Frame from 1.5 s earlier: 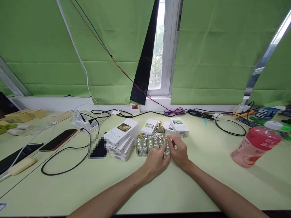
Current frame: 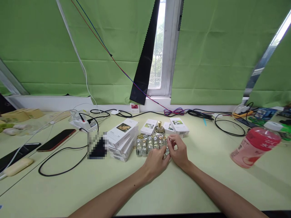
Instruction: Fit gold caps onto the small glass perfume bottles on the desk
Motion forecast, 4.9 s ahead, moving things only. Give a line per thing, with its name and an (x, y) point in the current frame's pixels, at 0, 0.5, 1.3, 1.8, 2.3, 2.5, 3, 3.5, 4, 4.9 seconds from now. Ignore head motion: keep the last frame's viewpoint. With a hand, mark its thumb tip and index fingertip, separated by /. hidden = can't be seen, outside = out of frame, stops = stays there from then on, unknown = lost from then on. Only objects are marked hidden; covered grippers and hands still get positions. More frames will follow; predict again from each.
stack of white perfume boxes: (122, 139) (122, 139) (122, 139) (124, 138) (128, 133) (130, 130) (132, 128) stops
left hand: (167, 154)/(166, 157) (167, 156)/(166, 159) (123, 146)/(105, 129) (128, 155)/(110, 131) (130, 148)/(115, 128) (134, 146)/(118, 125) (135, 143)/(123, 122) (135, 142)/(124, 121) (136, 141)/(134, 132) (167, 153)/(163, 158)

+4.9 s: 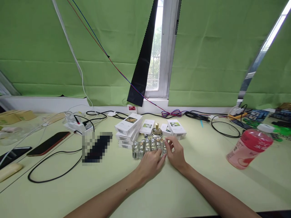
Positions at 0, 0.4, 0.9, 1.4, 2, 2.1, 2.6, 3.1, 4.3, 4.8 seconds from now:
left hand: (164, 155)/(161, 161) (164, 155)/(159, 160) (163, 161)/(156, 164) (164, 157)/(157, 160) (166, 159)/(158, 159) (165, 158)/(158, 159) stops

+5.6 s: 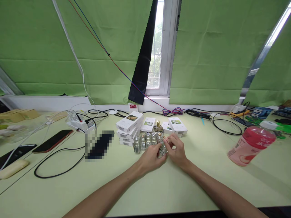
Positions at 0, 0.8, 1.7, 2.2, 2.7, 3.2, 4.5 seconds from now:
right hand: (166, 140)/(169, 147) (165, 141)/(166, 141) (166, 141)/(165, 142) (165, 141)/(166, 140) (167, 139)/(162, 137) (166, 138)/(162, 137) (166, 140)/(166, 144)

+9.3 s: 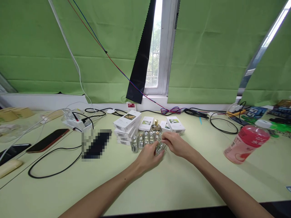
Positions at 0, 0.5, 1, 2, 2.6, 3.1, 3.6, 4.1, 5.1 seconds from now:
right hand: (163, 139)/(165, 143) (163, 140)/(166, 143) (162, 140)/(165, 143) (162, 141)/(160, 137) (163, 141)/(159, 138) (162, 141)/(160, 139) (164, 141)/(158, 137) stops

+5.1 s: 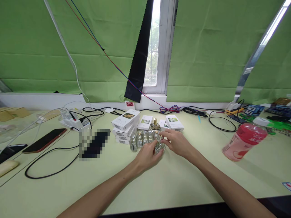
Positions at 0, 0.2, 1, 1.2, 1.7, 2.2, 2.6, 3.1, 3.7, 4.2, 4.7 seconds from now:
left hand: (162, 150)/(158, 151) (162, 149)/(158, 151) (162, 150)/(158, 148) (161, 149)/(161, 141) stops
right hand: (162, 140)/(158, 136) (162, 140)/(158, 136) (163, 147)/(163, 138) (163, 147)/(163, 142) (162, 148)/(167, 147) (162, 149)/(166, 146) (166, 134)/(163, 139) (166, 139)/(159, 133) (168, 142)/(160, 137) stops

